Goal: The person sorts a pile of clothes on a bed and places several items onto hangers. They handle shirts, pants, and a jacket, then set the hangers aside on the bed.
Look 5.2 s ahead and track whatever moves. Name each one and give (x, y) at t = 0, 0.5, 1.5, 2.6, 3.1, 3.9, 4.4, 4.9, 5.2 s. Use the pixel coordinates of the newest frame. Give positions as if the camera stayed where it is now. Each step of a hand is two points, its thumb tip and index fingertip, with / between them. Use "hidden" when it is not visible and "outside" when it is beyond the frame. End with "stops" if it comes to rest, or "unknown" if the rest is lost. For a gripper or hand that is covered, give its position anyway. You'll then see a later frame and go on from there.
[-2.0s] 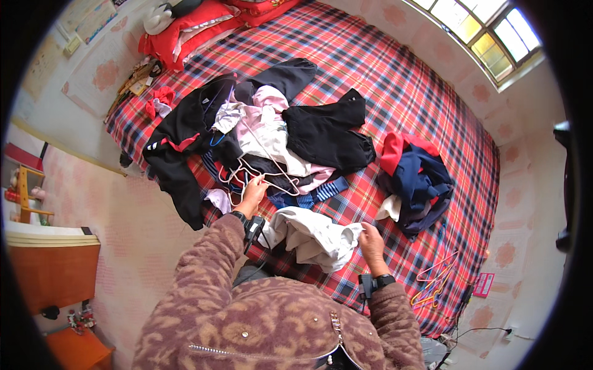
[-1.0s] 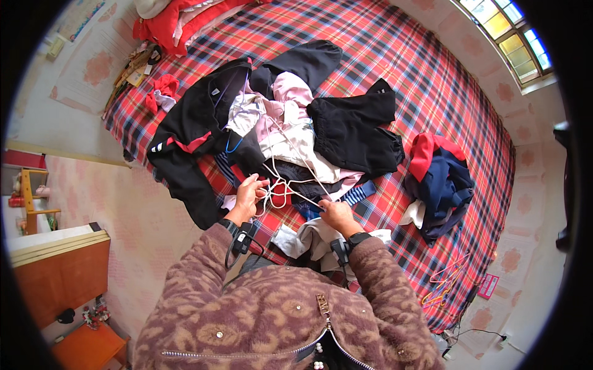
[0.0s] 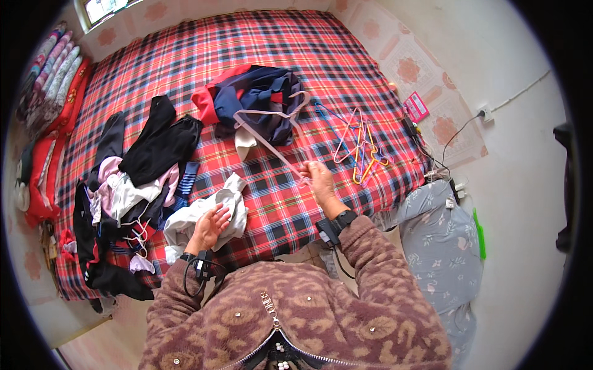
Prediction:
pink hanger: (276, 131) (340, 141) stops
black pants: (159, 143) (159, 143) (159, 143) (163, 149) (179, 174) (181, 178) (184, 171) (176, 164) (190, 180)
blue hanger: hidden hidden hidden (159, 159) (175, 197) (203, 191) (212, 197) (174, 216) (147, 230)
left hand: (213, 207)/(221, 204) (194, 221)/(197, 217) (146, 223)/(148, 218) (137, 210)/(142, 203) (158, 219)/(155, 196) (205, 205)/(205, 189) (206, 213)/(206, 195) (180, 198)/(178, 177) (137, 246)/(131, 230)
right hand: (312, 162)/(305, 164) (305, 189)/(303, 189) (172, 196)/(171, 187) (184, 153)/(180, 149) (210, 163)/(203, 162) (217, 190)/(212, 167) (227, 168)/(221, 167) (221, 196)/(216, 192) (171, 191)/(166, 189)

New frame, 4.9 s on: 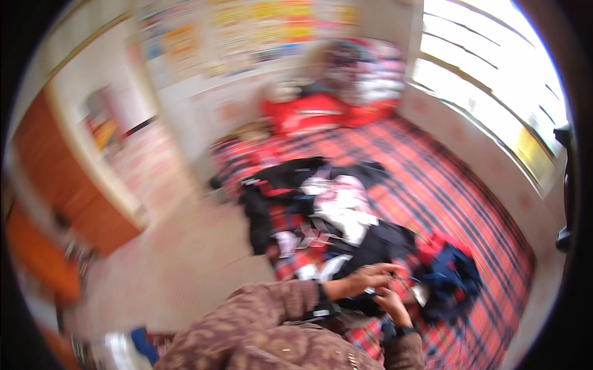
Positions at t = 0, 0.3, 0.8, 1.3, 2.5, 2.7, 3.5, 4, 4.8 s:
black pants: (380, 248) (366, 264) (373, 231) (393, 240) stops
blue hanger: (359, 271) (348, 254) (329, 243) (336, 298) (394, 312) (397, 326) stops
pink and white jacket: (343, 205) (343, 205) (343, 205) (343, 205) (343, 205) (343, 205) (343, 205) (341, 204) (357, 206)
pale pink hanger: (319, 233) (319, 233) (319, 233) (319, 233) (319, 233) (323, 235) (322, 241) (321, 243) (361, 217)
left hand: (387, 277)/(399, 268) (333, 252)/(342, 243) (306, 251)/(313, 243) (342, 286)/(348, 272) (327, 256)/(327, 247) (327, 247)/(329, 239) (319, 245)/(327, 241) (319, 242)/(324, 242) (351, 203)/(362, 204)
right hand: (375, 299)/(375, 294) (369, 259)/(367, 253) (359, 240)/(356, 236) (359, 300)/(359, 297) (379, 319)/(380, 314) (370, 313)/(371, 310) (341, 231)/(344, 228) (341, 234)/(344, 236) (373, 232)/(402, 225)

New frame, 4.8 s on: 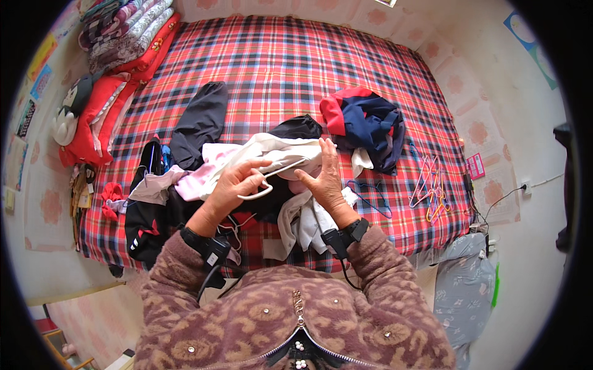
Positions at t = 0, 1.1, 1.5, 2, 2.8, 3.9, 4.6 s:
pink and white jacket: (255, 162) (258, 181) (261, 203) (261, 203) (248, 198) (256, 194) (293, 153)
pale pink hanger: (273, 171) (236, 169) (268, 180) (301, 205) (426, 173) stops
left hand: (261, 178)/(269, 165) (181, 162)/(201, 157) (247, 165)/(257, 163) (297, 179)/(303, 184) (305, 211)/(299, 202) (248, 222)/(246, 210) (247, 218)/(250, 212)
right hand: (300, 171)/(323, 140) (303, 203)/(296, 193) (316, 186)/(313, 180) (369, 215)/(348, 222) (418, 214)/(417, 217) (264, 213)/(261, 216) (345, 93)/(340, 87)

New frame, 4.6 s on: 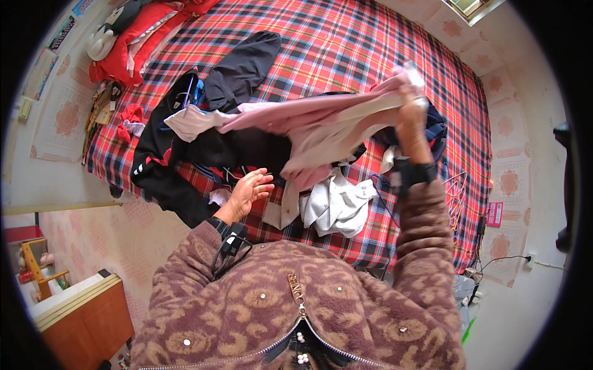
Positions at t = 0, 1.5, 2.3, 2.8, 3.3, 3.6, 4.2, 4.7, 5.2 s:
pink and white jacket: (329, 125) (399, 127) stops
dark grey pants: (236, 92) (251, 122) (301, 120) (290, 133) (287, 131) (288, 133) (290, 132) (321, 141) (321, 141)
white hanger: (232, 176) (232, 176) (327, 131) (300, 162) (300, 170) (313, 175) (303, 147) (306, 156) (370, 180)
left hand: (260, 175)/(266, 170) (235, 178)/(236, 174) (261, 140)/(252, 106) (286, 167)/(290, 158) (292, 178)/(297, 165) (294, 188)/(301, 174) (258, 164)/(274, 151) (276, 155)/(288, 138) (294, 145)/(293, 121)
right hand: (405, 84)/(401, 77) (292, 136)/(289, 143) (403, 130)/(396, 127) (349, 144)/(349, 141) (323, 162)/(329, 147) (353, 155)/(350, 151) (329, 177)/(329, 173) (342, 174)/(342, 155) (427, 210)/(430, 205)

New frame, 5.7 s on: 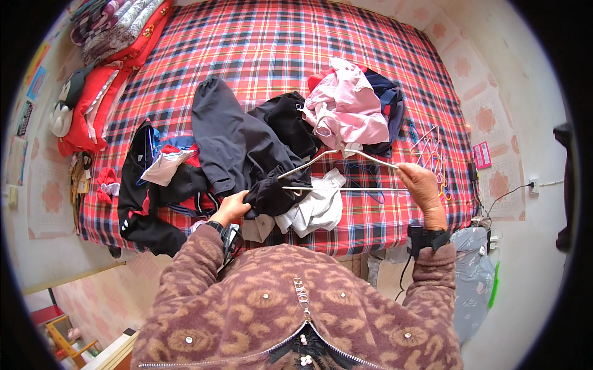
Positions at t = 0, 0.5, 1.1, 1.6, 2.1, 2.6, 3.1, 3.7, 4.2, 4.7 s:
light grey shirt: (313, 208) (313, 208) (313, 208) (313, 208) (313, 208) (290, 196) (304, 182) (310, 192) stops
dark grey pants: (239, 153) (247, 151) (243, 150) (293, 50) (273, 102) stops
white hanger: (343, 171) (429, 170) stops
pale pink underwear: (165, 166) (165, 166) (165, 166) (165, 166) (165, 166) (165, 166) (165, 166) (165, 166) (172, 162) (175, 197)
thin blue hanger: (143, 180) (143, 180) (143, 180) (143, 180) (143, 180) (143, 180) (143, 180) (143, 180) (161, 164) (162, 178)
small lilac cloth: (198, 229) (198, 229) (198, 229) (198, 229) (198, 229) (198, 229) (193, 232) (147, 210) hidden hidden
blue striped garment: hidden hidden hidden (264, 182) (264, 182) (264, 182) (264, 182) (249, 190) stops
left hand: (248, 205)/(247, 191) (228, 198)/(227, 195) (245, 178)/(249, 166) (233, 204)/(236, 199) (221, 234)/(223, 232) (217, 247)/(214, 240) (209, 224)/(211, 220) (153, 190)/(152, 183) (168, 170)/(170, 169) (165, 191)/(169, 196)
right hand: (401, 172)/(400, 167) (432, 192)/(438, 187) (276, 159)/(273, 160) (342, 48)/(340, 39) (310, 197)/(307, 195) (277, 223)/(265, 222) (308, 203)/(308, 201) (244, 199)/(243, 194) (248, 202)/(248, 196) (188, 179)/(189, 168)

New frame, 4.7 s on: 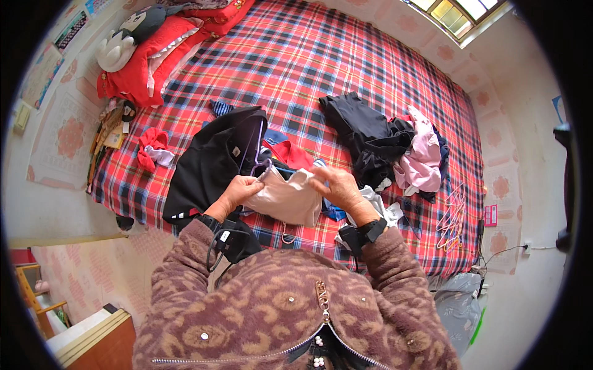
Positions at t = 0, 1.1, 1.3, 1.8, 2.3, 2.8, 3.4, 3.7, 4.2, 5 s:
pale pink underwear: (285, 196) (320, 234) (321, 227) (304, 233) (330, 208) (327, 201) (330, 206) (306, 223) (305, 235) (346, 224)
thin blue hanger: (283, 172) (337, 227) (341, 224) (342, 219) (342, 215) (344, 206) (347, 215) (370, 229) (383, 246) (438, 218)
left hand: (264, 185)/(264, 191) (313, 222)/(321, 216) (308, 217)/(314, 211) (302, 225)/(314, 221) (306, 213)/(316, 207) (296, 199)/(306, 193) (294, 207)/(306, 202) (301, 202)/(310, 195) (321, 218)/(330, 205) (360, 227)/(367, 219)
right hand: (314, 183)/(316, 172) (342, 225)/(339, 218) (337, 212)/(337, 206) (310, 221)/(316, 222) (342, 198)/(345, 190) (343, 190)/(346, 184) (359, 193)/(360, 188) (325, 220)/(323, 215) (370, 226)/(367, 220) (445, 236)/(447, 233)

